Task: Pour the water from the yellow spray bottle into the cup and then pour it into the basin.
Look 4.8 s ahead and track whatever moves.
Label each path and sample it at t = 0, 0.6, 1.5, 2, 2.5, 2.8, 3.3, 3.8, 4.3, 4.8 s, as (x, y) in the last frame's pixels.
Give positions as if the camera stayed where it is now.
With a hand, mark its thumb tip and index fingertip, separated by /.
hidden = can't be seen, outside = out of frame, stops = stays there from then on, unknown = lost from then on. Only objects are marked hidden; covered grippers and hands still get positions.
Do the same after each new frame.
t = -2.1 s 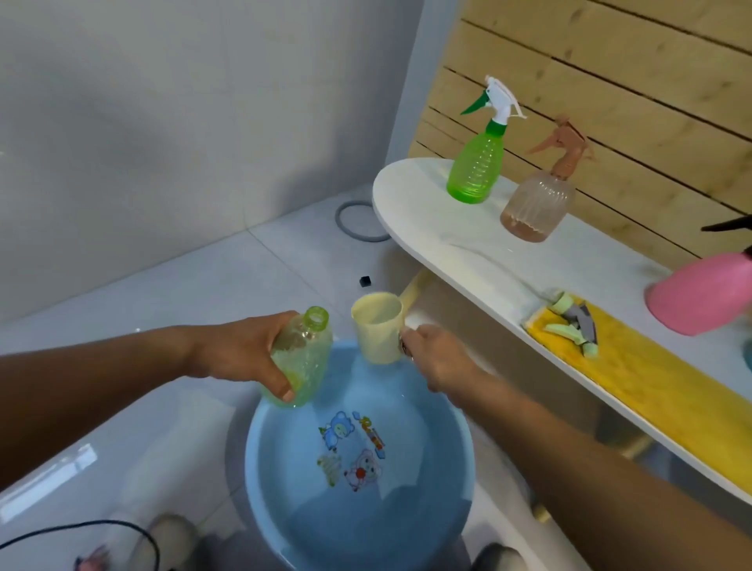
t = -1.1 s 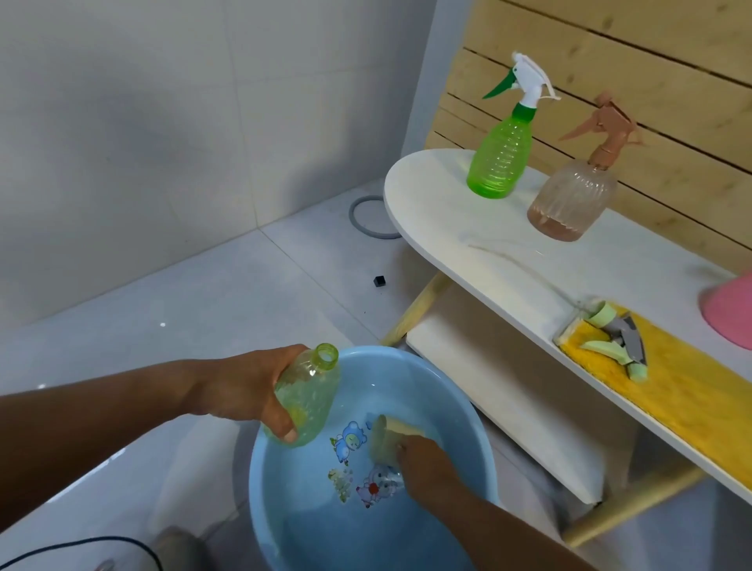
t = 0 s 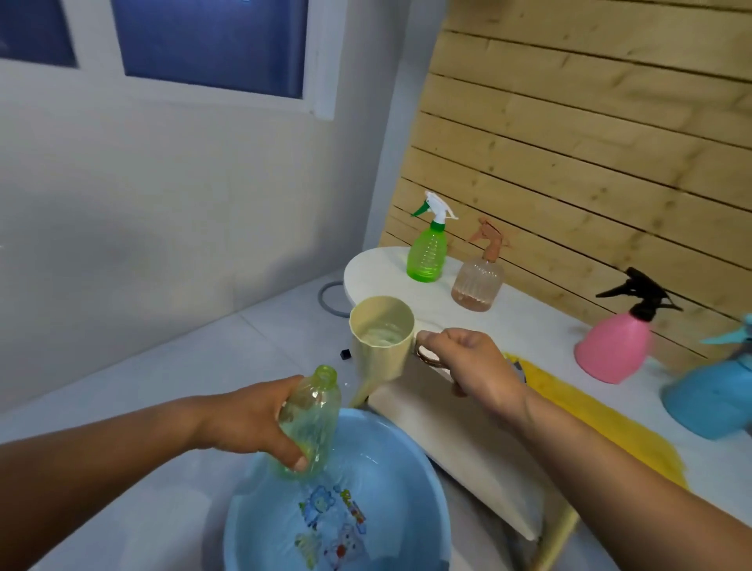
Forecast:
translucent yellow-green bottle: (309, 420) (320, 410) (335, 412) (338, 413) (342, 410) (342, 409) (341, 408) (341, 408) (343, 412) (346, 413)
cream cup with metal handle: (383, 336) (380, 342) (390, 349) (391, 350) (393, 348) (392, 348) (391, 347) (391, 345) (394, 340) (394, 336)
left hand: (302, 466)/(317, 411) (322, 455)/(332, 391) (339, 455)/(345, 393) (343, 456)/(346, 393) (347, 451)/(346, 387) (347, 451)/(344, 387) (346, 449)/(345, 384) (345, 449)/(344, 385) (346, 452)/(347, 390) (349, 453)/(348, 392)
right hand: (420, 332)/(446, 353) (421, 336)/(453, 364) (429, 341)/(458, 370) (429, 343)/(455, 370) (430, 342)/(456, 367) (427, 342)/(456, 368) (426, 341)/(455, 367) (424, 341)/(456, 365) (426, 340)/(457, 362) (420, 342)/(451, 361)

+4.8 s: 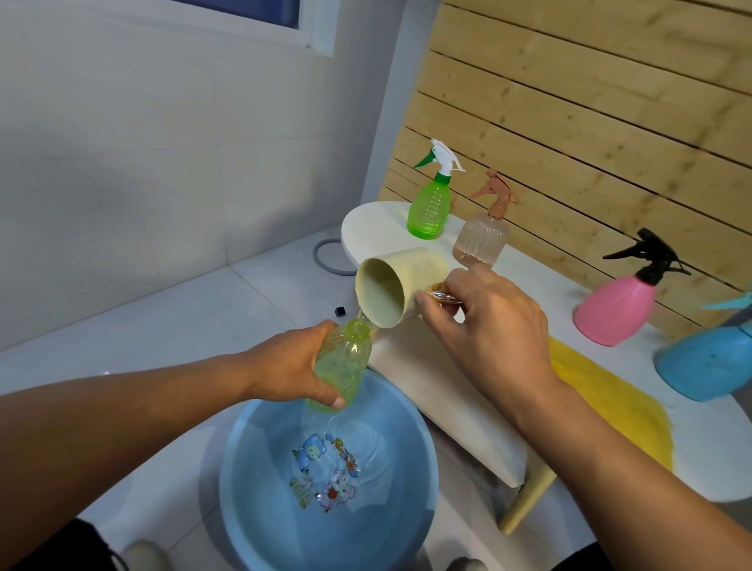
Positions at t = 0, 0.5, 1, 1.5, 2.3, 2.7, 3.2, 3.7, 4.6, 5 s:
translucent yellow-green bottle: (342, 365) (344, 364) (343, 357) (325, 372) (323, 372) (319, 372) (299, 376) (323, 368) (326, 364) (328, 364)
cream cup with metal handle: (397, 286) (393, 272) (403, 281) (371, 380) (362, 440) (354, 423) (359, 353) (367, 309) (372, 295) (374, 296)
left hand: (345, 403)/(344, 345) (348, 401)/(351, 343) (346, 392)/(351, 340) (319, 406)/(334, 358) (323, 402)/(335, 353) (318, 404)/(330, 357) (287, 411)/(304, 366) (325, 401)/(330, 357) (331, 397)/(334, 350) (334, 396)/(337, 346)
right hand: (424, 293)/(455, 314) (418, 288)/(444, 307) (433, 286)/(459, 314) (397, 371)/(397, 380) (374, 442)/(371, 442) (369, 414)/(372, 433) (384, 348)/(400, 367) (405, 302)/(428, 331) (406, 295)/(434, 320) (404, 298)/(428, 319)

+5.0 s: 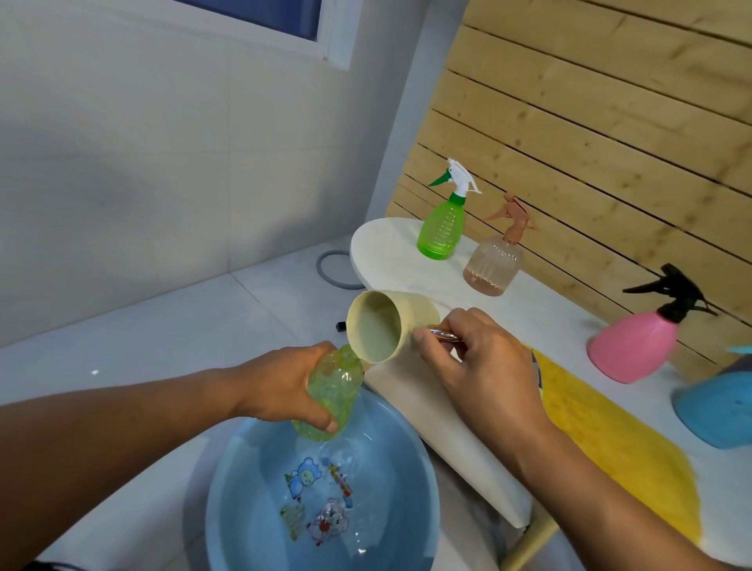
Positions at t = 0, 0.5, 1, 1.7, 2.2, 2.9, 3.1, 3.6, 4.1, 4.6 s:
translucent yellow-green bottle: (333, 392) (333, 392) (335, 393) (335, 392) (334, 393) (313, 392) (308, 392) (308, 399) (296, 399) (295, 399)
cream cup with metal handle: (389, 325) (391, 321) (392, 316) (392, 309) (389, 311) (361, 447) (365, 457) (353, 467) (343, 433) (376, 349)
left hand: (338, 428)/(343, 372) (337, 429)/(342, 374) (339, 429)/(345, 375) (340, 429)/(346, 375) (333, 427)/(346, 377) (305, 425)/(326, 378) (302, 425)/(320, 379) (306, 428)/(323, 382) (287, 431)/(312, 385) (295, 431)/(310, 384)
right hand: (422, 329)/(447, 354) (421, 328)/(448, 350) (419, 328)/(444, 349) (415, 330)/(440, 344) (416, 327)/(440, 352) (380, 448)/(381, 460) (380, 463)/(373, 471) (360, 475)/(359, 482) (365, 425)/(382, 442) (411, 335)/(436, 356)

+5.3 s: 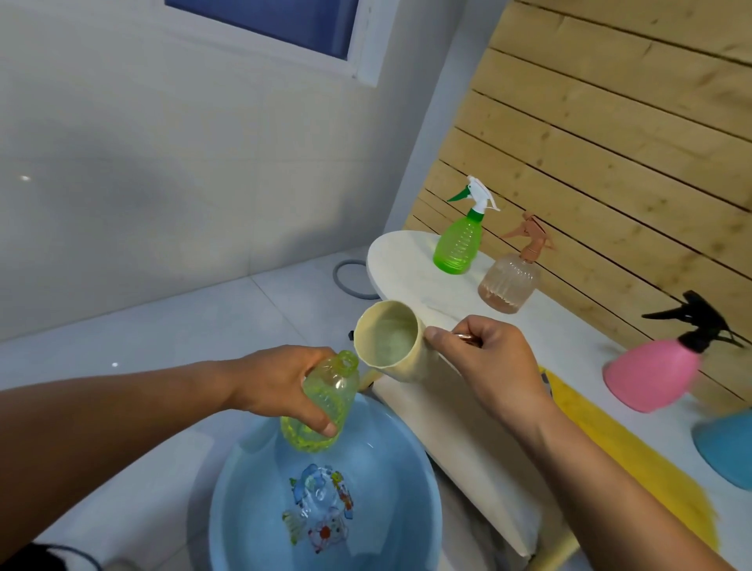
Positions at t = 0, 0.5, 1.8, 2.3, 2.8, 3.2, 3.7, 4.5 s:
translucent yellow-green bottle: (325, 400) (329, 400) (334, 406) (335, 406) (337, 402) (333, 399) (318, 398) (306, 397)
cream cup with metal handle: (392, 340) (395, 341) (408, 329) (409, 321) (403, 306) (391, 364) (363, 460) (345, 456)
left hand: (335, 432)/(344, 384) (340, 432)/(349, 382) (345, 439)/(351, 389) (347, 437)/(355, 387) (349, 432)/(354, 387) (336, 426)/(350, 384) (320, 425)/(337, 382) (309, 425)/(325, 382)
right hand: (432, 326)/(462, 358) (432, 329)/(460, 356) (436, 322)/(466, 347) (427, 326)/(455, 345) (424, 325)/(447, 345) (416, 350)/(438, 373) (384, 468)/(382, 458) (367, 454)/(373, 469)

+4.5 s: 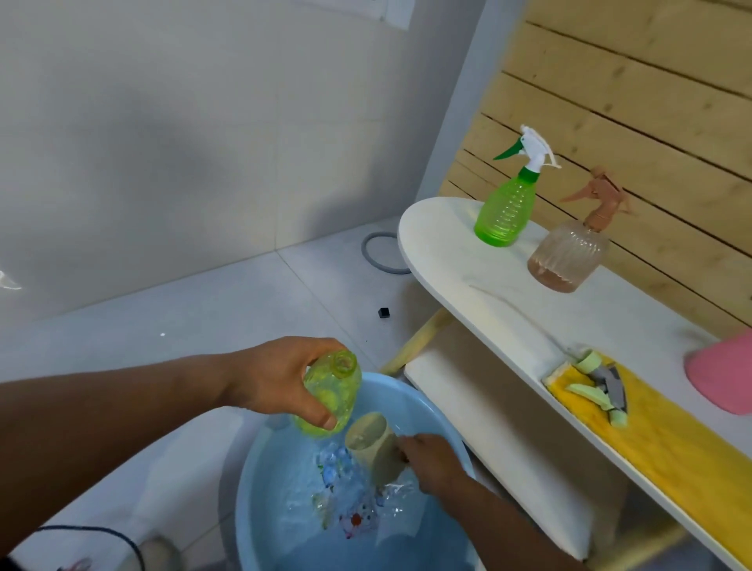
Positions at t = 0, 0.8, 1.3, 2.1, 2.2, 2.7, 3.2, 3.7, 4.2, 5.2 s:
translucent yellow-green bottle: (330, 390) (345, 388) (356, 397) (363, 392) (362, 392) (364, 394) (363, 394) (366, 396) (365, 394) (348, 384)
cream cup with metal handle: (376, 446) (420, 321) (428, 309) (433, 314) (433, 311) (440, 312) (443, 305) (441, 295) (434, 307) (392, 458)
left hand: (334, 422)/(352, 373) (351, 420)/(364, 371) (371, 426)/(376, 380) (378, 421)/(384, 370) (377, 421)/(384, 370) (378, 422)/(387, 371) (379, 422)/(385, 371) (380, 424)/(388, 373) (375, 424)/(385, 377) (354, 413)/(368, 368)
right hand: (400, 445)/(406, 463) (471, 312)/(497, 354) (480, 304)/(511, 342) (479, 312)/(519, 350) (479, 311)/(522, 349) (480, 314)/(514, 341) (476, 313)/(505, 334) (474, 317)/(501, 332) (466, 318)/(502, 346) (399, 473)/(396, 468)

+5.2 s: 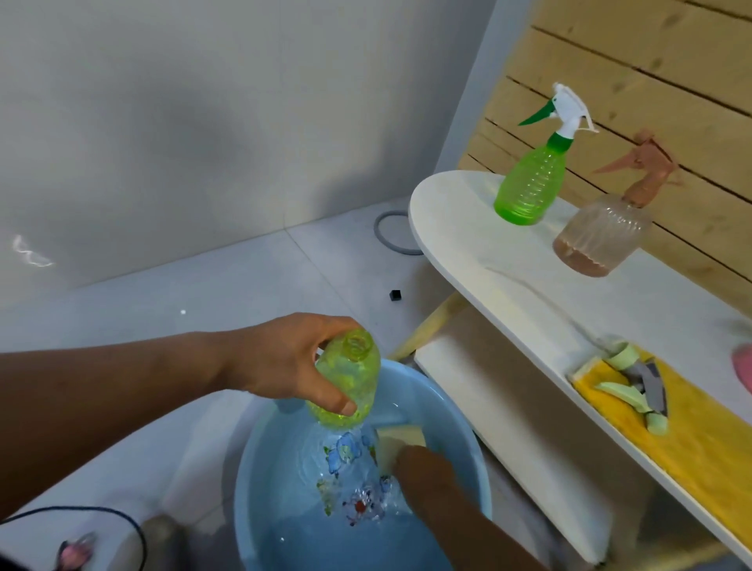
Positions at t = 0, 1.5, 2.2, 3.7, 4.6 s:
translucent yellow-green bottle: (347, 374) (339, 369) (356, 379) (357, 383) (380, 385)
cream cup with metal handle: (398, 447) (435, 291) (440, 300) (449, 289) (493, 262)
left hand: (353, 406)/(370, 357) (353, 402)/(359, 349) (371, 410)/(382, 353) (374, 416)/(385, 357) (399, 423)/(409, 361)
right hand: (406, 463)/(402, 457) (502, 283)/(547, 338) (503, 293)/(547, 338) (496, 295)/(538, 329) (540, 296)/(570, 322)

